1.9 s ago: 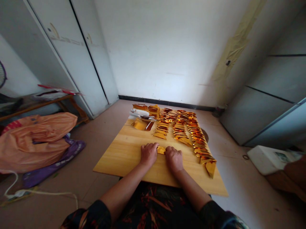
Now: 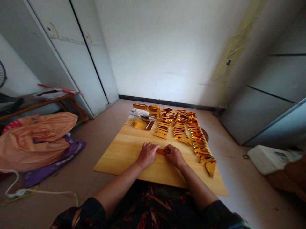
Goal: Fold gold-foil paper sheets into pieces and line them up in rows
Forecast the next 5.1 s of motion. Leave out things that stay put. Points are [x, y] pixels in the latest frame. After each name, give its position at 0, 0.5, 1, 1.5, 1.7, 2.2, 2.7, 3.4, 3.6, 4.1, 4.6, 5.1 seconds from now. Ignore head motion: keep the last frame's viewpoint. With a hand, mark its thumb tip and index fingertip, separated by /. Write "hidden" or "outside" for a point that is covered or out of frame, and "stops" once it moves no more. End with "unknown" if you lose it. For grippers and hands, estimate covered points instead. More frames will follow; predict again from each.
left hand: [155, 152]/[160, 148] [154, 152]/[157, 149] [154, 149]/[156, 146] [156, 148]/[157, 147] [157, 148]/[157, 148] [158, 149]/[158, 148] [156, 149]/[157, 150] [158, 152]/[160, 152] [157, 152]/[160, 153] [154, 156]/[158, 156] [156, 157]/[161, 156] [152, 158]/[156, 159]
right hand: [168, 154]/[164, 152] [168, 153]/[165, 152] [166, 150]/[167, 151] [166, 151]/[167, 151] [167, 150]/[167, 151] [167, 150]/[167, 151] [168, 152]/[168, 153] [165, 156]/[161, 154] [165, 157]/[162, 156] [168, 156]/[167, 159] [167, 151]/[167, 151] [163, 152]/[166, 150]

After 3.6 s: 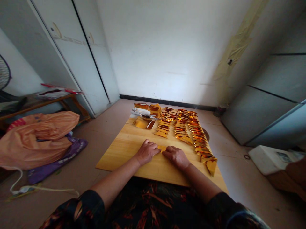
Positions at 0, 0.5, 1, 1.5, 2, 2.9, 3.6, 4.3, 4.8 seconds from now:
gold-foil paper sheet: [162, 149] [162, 150] [162, 149] [160, 150] [160, 149] [165, 149] [167, 148] [163, 143] [162, 142]
left hand: [158, 151]/[161, 151] [155, 155]/[159, 155] [157, 155]/[162, 155] [153, 156]/[157, 158] [152, 157]/[157, 157] [161, 152]/[162, 151] [163, 150]/[163, 149] [158, 145]/[160, 147] [157, 144]/[158, 147]
right hand: [166, 156]/[163, 155] [169, 155]/[168, 157] [168, 150]/[168, 150] [164, 151]/[167, 149] [163, 151]/[167, 147] [174, 148]/[171, 149] [175, 149]/[173, 146] [164, 146]/[167, 138] [165, 146]/[166, 138]

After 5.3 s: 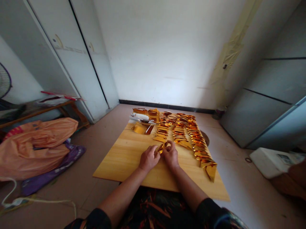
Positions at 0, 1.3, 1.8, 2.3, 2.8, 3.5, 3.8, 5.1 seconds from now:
left hand: [158, 153]/[158, 148] [156, 151]/[158, 148] [155, 148]/[157, 147] [155, 148]/[156, 146] [154, 149]/[155, 145] [158, 150]/[157, 143] [157, 149]/[157, 144] [160, 152]/[163, 142]
right hand: [164, 149]/[166, 142] [166, 149]/[167, 143] [166, 148]/[167, 143] [165, 148]/[167, 144] [168, 150]/[165, 150] [169, 147]/[167, 150] [167, 149]/[166, 153] [165, 149]/[164, 146]

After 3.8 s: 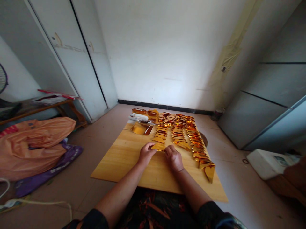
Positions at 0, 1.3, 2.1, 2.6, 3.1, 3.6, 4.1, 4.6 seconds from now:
left hand: [156, 150]/[156, 145] [159, 153]/[162, 143] [159, 153]/[159, 146] [159, 155]/[160, 148] [159, 156]/[159, 149] [159, 155]/[159, 149] [159, 155]/[160, 148] [157, 152]/[156, 149]
right hand: [166, 150]/[165, 154] [164, 150]/[163, 146] [163, 151]/[161, 152] [163, 154]/[162, 150] [162, 155]/[162, 147] [160, 153]/[157, 147] [159, 152]/[156, 146] [163, 154]/[161, 153]

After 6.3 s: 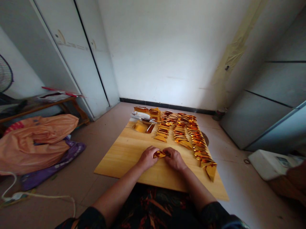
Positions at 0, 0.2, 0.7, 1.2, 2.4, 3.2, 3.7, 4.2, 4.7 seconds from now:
left hand: [155, 157]/[160, 152] [155, 158]/[161, 151] [155, 157]/[158, 157] [153, 156]/[158, 154] [157, 154]/[159, 157] [157, 153]/[159, 155] [158, 153]/[159, 155] [155, 154]/[157, 155] [147, 156]/[151, 157]
right hand: [167, 157]/[162, 154] [167, 154]/[162, 154] [165, 154]/[161, 155] [164, 155]/[160, 154] [163, 155]/[160, 156] [164, 155]/[161, 157] [164, 155]/[161, 157] [162, 154]/[161, 154] [160, 154]/[160, 154]

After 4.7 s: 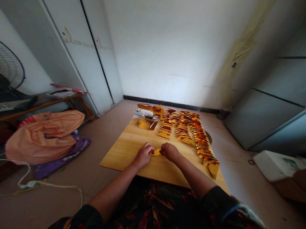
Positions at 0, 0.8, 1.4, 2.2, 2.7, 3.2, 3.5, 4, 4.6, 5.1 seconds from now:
gold-foil paper sheet: [157, 152] [158, 151] [157, 151] [157, 148] [156, 144] [156, 142] [157, 143] [158, 145] [158, 145] [158, 142]
left hand: [150, 152]/[154, 153] [154, 152]/[155, 155] [153, 150]/[155, 152] [152, 145]/[154, 139] [157, 148]/[151, 134] [158, 145]/[154, 136] [154, 144]/[154, 137] [154, 144]/[156, 138] [155, 146]/[156, 139] [155, 144]/[155, 137]
right hand: [163, 151]/[162, 151] [161, 153]/[162, 155] [161, 152]/[162, 154] [161, 148]/[159, 150] [161, 146]/[159, 146] [161, 144]/[161, 146] [162, 145]/[163, 148] stops

